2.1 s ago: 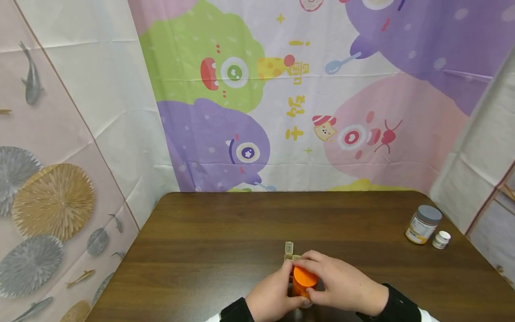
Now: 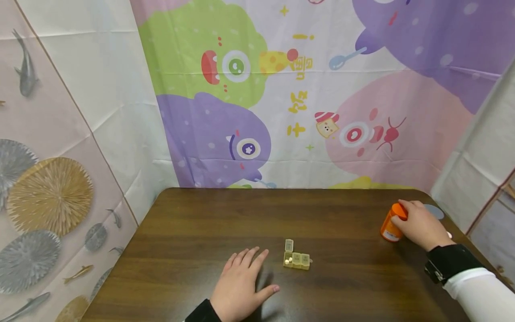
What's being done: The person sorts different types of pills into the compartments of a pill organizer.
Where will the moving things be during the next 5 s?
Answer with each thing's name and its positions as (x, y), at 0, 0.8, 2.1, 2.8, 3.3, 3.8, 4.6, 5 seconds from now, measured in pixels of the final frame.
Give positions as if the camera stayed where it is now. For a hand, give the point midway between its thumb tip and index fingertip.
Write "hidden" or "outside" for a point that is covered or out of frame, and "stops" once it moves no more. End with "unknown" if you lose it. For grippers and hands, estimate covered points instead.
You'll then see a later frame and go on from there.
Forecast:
left hand: (270, 262) (275, 263) (286, 247) (288, 256) stops
right hand: (386, 206) (350, 230) (298, 257) (298, 258) (297, 258) stops

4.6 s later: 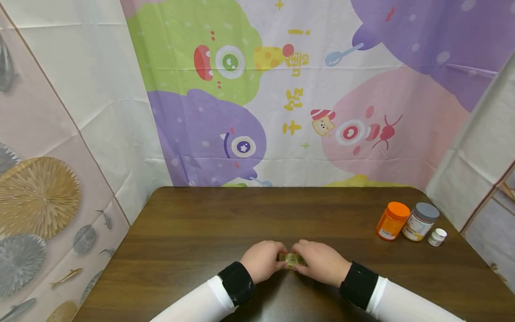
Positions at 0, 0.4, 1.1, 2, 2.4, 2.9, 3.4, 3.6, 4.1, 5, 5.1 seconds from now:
grey pill bottle with white label: (418, 225) (418, 225) (418, 225) (418, 225) (418, 225) (418, 225) (418, 225) (418, 225) (416, 227) (405, 249) (386, 255)
grey bottle cap with orange inside: (426, 212) (426, 212) (426, 212) (426, 212) (426, 212) (426, 212) (426, 212) (426, 212) (423, 213) (415, 235) (396, 240)
left hand: (283, 255) (283, 255) (284, 256) (283, 257) (283, 257) (284, 256) (279, 247) (273, 255) (271, 265) (275, 267) (279, 268)
right hand: (288, 258) (289, 258) (291, 258) (287, 241) (287, 243) (294, 238) (377, 209) (413, 198) (402, 209) (396, 228) (379, 233)

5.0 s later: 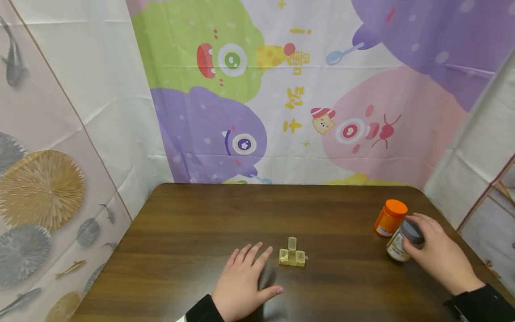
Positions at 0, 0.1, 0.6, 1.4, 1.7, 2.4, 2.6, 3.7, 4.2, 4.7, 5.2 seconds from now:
grey pill bottle with white label: (402, 245) (383, 251) (303, 276) (290, 275) stops
grey bottle cap with orange inside: (412, 232) (394, 237) (308, 262) (292, 261) stops
left hand: (274, 261) (278, 263) (287, 264) stops
right hand: (394, 225) (377, 230) (296, 256) (280, 254) stops

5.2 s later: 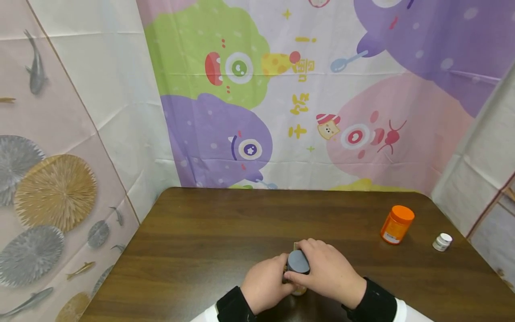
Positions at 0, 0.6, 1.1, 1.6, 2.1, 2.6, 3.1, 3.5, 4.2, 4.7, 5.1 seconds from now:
grey pill bottle with white label: (296, 282) (298, 278) (299, 276) (299, 276) (298, 276) (289, 268) (277, 256) (277, 252) (282, 252) stops
grey bottle cap with orange inside: (299, 262) (312, 246) (334, 260) (340, 271) stops
left hand: (292, 269) (293, 268) (294, 268) (294, 268) (295, 266) (290, 261) (279, 251) (279, 246) (283, 246) stops
right hand: (285, 256) (300, 242) (328, 262) (331, 268) (328, 262) (331, 255) stops

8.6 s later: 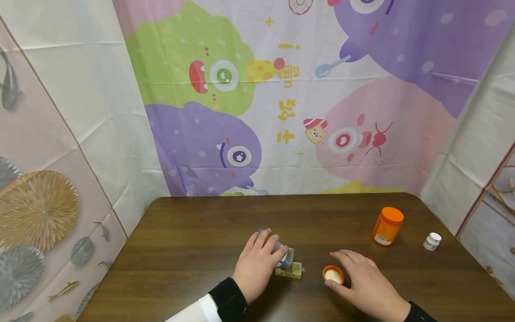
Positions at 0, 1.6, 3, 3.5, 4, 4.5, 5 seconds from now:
grey pill bottle with white label: (278, 253) (279, 252) (282, 274) (294, 294) stops
grey bottle cap with orange inside: (333, 276) (333, 276) (333, 276) (333, 277) (332, 277) (315, 266) (299, 277)
left hand: (276, 249) (275, 248) (280, 267) (291, 280) (292, 283) stops
right hand: (321, 263) (322, 263) (319, 267) (319, 271) (320, 272) (306, 261) (300, 278)

